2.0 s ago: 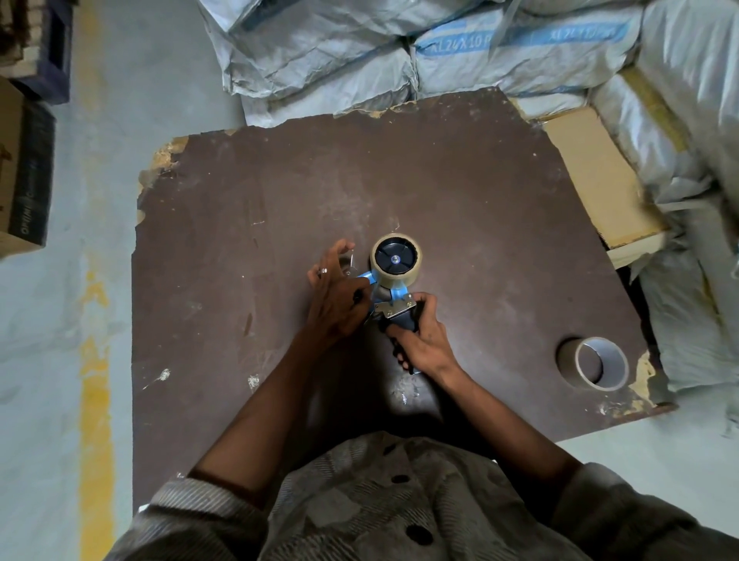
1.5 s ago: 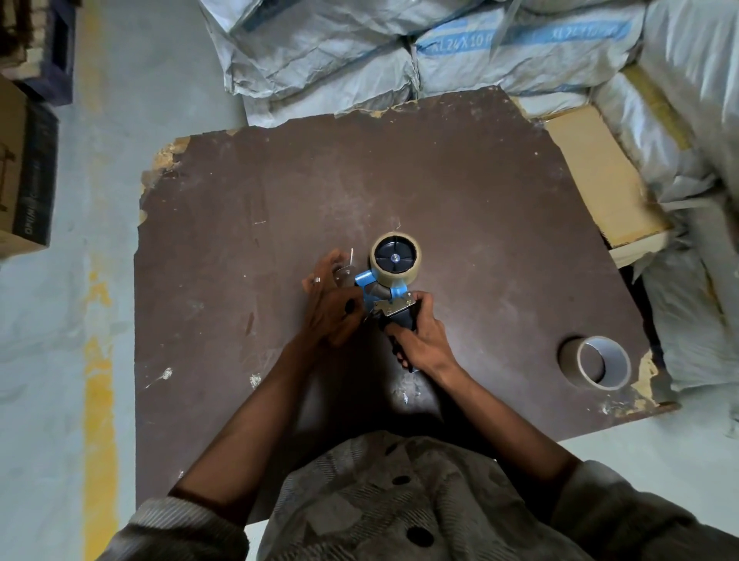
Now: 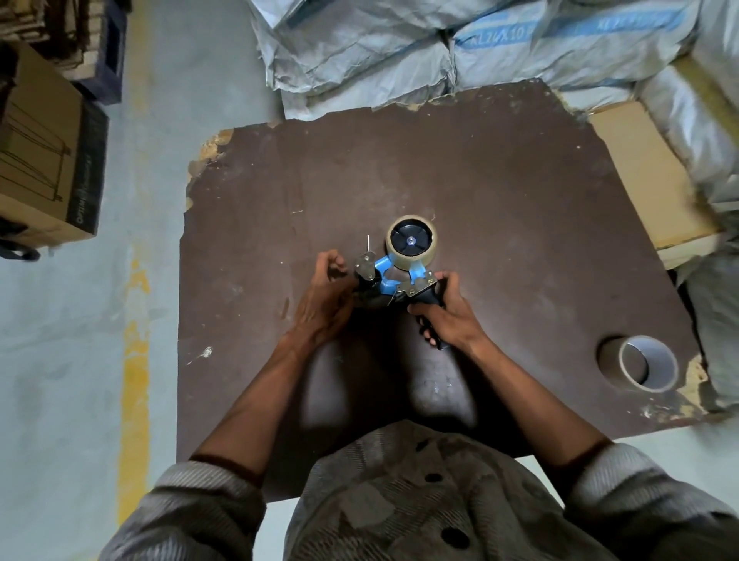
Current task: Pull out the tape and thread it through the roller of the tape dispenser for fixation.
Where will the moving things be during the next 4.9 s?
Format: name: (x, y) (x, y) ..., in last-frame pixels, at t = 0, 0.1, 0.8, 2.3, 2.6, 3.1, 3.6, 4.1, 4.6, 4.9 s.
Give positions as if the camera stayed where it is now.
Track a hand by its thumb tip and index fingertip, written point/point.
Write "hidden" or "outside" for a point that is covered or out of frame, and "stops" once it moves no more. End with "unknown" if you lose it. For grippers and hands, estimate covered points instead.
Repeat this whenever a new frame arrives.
handheld tape dispenser with clear tape roll: (404, 275) (405, 277) (399, 269) (406, 269) (406, 270) (409, 278) (408, 280) (414, 279) (422, 285) (430, 292)
right hand: (412, 308)/(434, 285) (412, 308)/(431, 287) (394, 298)/(395, 283) (385, 287)/(397, 289) (386, 292)/(395, 283) (409, 314)/(443, 304) (404, 316)/(405, 316) (420, 290)/(418, 300) (433, 291)/(428, 303) (445, 298)/(431, 315)

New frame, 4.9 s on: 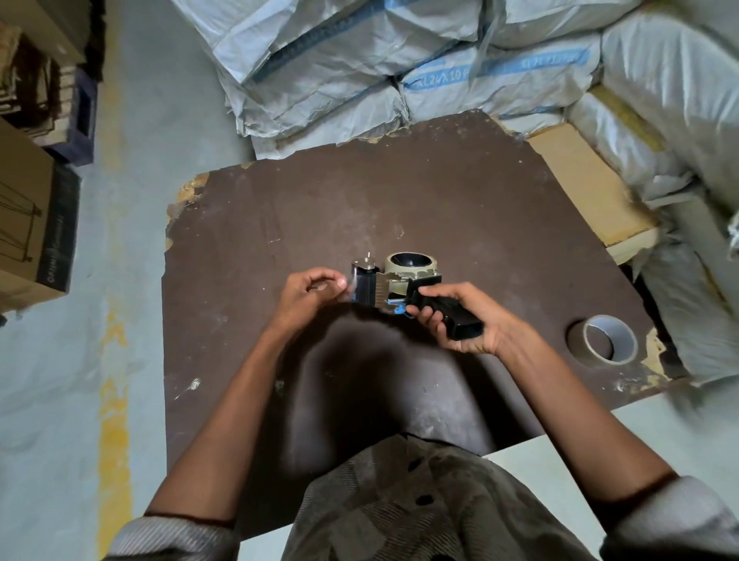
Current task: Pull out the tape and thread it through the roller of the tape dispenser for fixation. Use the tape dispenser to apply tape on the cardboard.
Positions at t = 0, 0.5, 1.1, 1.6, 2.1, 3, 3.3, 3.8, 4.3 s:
handheld tape dispenser with clear tape roll: (404, 291) (413, 303) (415, 305) (433, 289) (443, 283) (436, 322) (438, 330) (423, 333) (429, 347)
left hand: (343, 287)/(347, 285) (353, 298)/(353, 301) (349, 302)/(353, 305) (353, 295)/(357, 286) (366, 306)/(380, 295) (387, 304)/(397, 306) (382, 307)/(402, 305) (377, 345)/(387, 317) (381, 345)/(386, 317)
right hand: (418, 295)/(408, 313) (430, 305)/(418, 324) (431, 313)/(421, 330) (434, 303)/(432, 312) (438, 309)/(437, 318) (435, 368)/(452, 379) (435, 374)/(444, 383) (428, 379)/(431, 370) (437, 395)/(438, 389)

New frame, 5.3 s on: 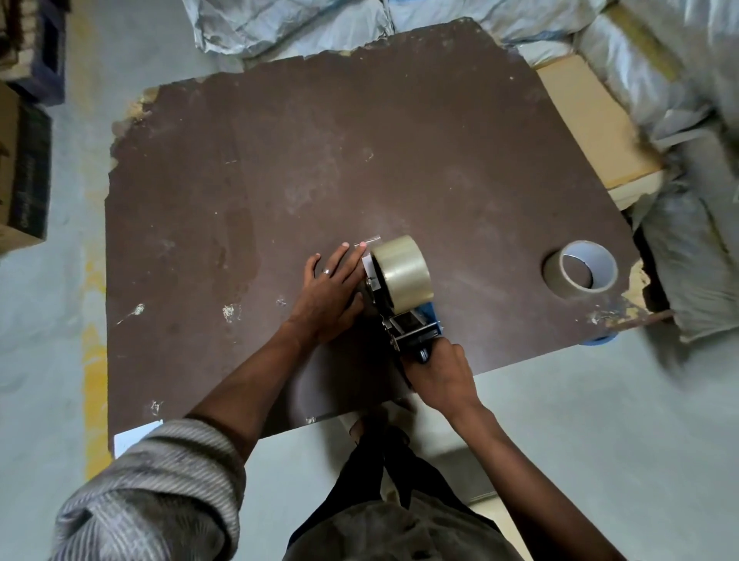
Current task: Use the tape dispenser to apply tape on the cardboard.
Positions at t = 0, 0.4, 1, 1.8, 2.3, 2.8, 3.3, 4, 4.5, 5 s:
handheld tape dispenser with clear tape roll: (403, 302) (427, 351) (429, 355) (445, 396) (449, 406) (459, 433) (444, 422) (457, 427) (489, 400) (484, 356)
left hand: (356, 298)/(362, 266) (365, 308)/(374, 269) (377, 329)/(388, 303) (384, 350)/(402, 315) (384, 352)/(403, 316) (383, 352)/(403, 317) (381, 352)/(400, 318) (384, 350)/(401, 320) (384, 350)/(402, 320) (355, 359)/(361, 297)
right hand: (410, 358)/(413, 364) (428, 407)/(435, 418) (432, 418)/(442, 432) (434, 445)/(446, 462) (444, 463)/(452, 484) (459, 489)/(458, 503) (456, 491)/(452, 487) (458, 492)/(464, 518) (464, 469)/(471, 477) (462, 407)/(468, 419)

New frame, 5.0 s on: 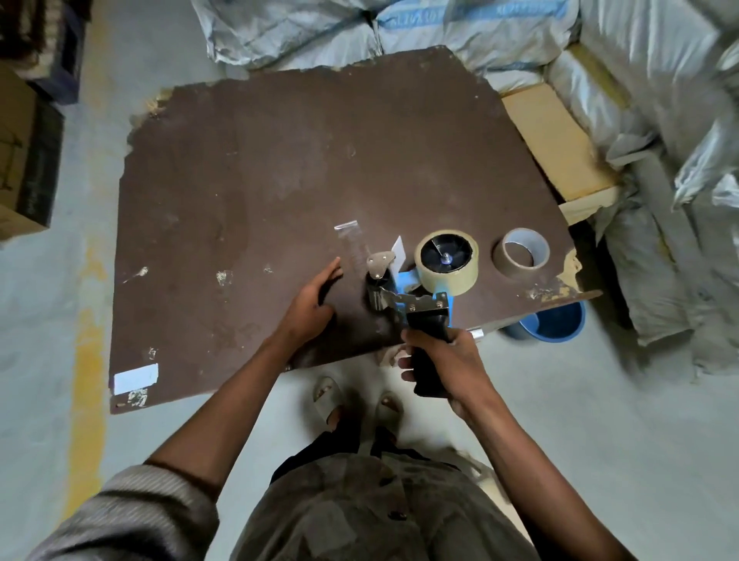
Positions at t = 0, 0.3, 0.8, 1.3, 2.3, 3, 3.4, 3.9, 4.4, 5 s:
handheld tape dispenser with clear tape roll: (423, 296) (408, 273) (375, 249) (347, 214) (382, 202) (380, 206) (373, 200) (366, 187) (369, 164) (377, 144)
left hand: (327, 315)/(336, 265) (352, 281)/(348, 250) (330, 256)/(329, 248) (300, 227)/(304, 218) (324, 209)/(328, 203) (320, 200)/(318, 196) (313, 197)/(323, 197) (303, 183)/(321, 185) (283, 143)/(313, 159) (272, 170)/(282, 171)
right hand: (404, 335)/(408, 346) (393, 309)/(395, 318) (363, 272)/(362, 282) (335, 236)/(333, 242) (379, 217)/(377, 226) (392, 220)/(387, 230) (396, 213)/(393, 235) (391, 199)/(386, 223) (395, 174)/(391, 199) (374, 178)/(377, 175)

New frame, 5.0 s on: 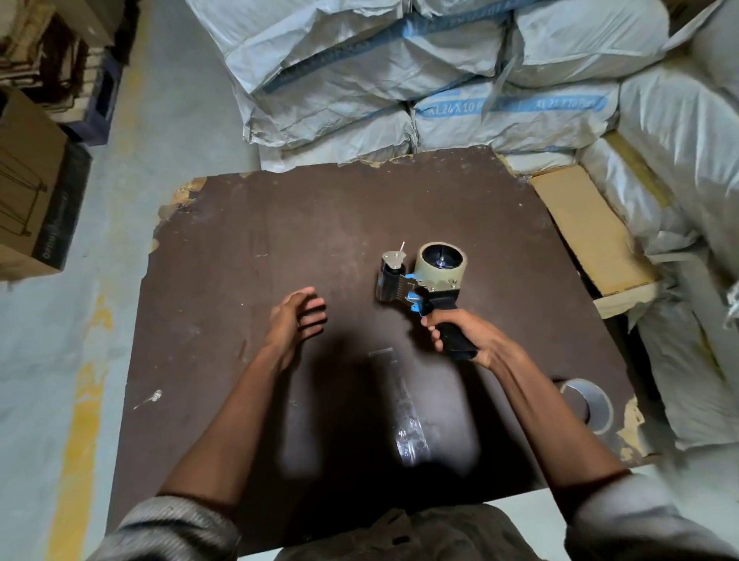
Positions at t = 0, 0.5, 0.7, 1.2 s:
handheld tape dispenser with clear tape roll: (426, 289) (406, 260) (404, 258) (405, 264)
left hand: (306, 294)/(315, 291) (316, 295)/(319, 288) (317, 294)/(321, 289) (326, 308)/(332, 302)
right hand: (421, 326)/(424, 323) (404, 296)/(407, 296) (404, 298)/(404, 298) (396, 292)/(406, 303)

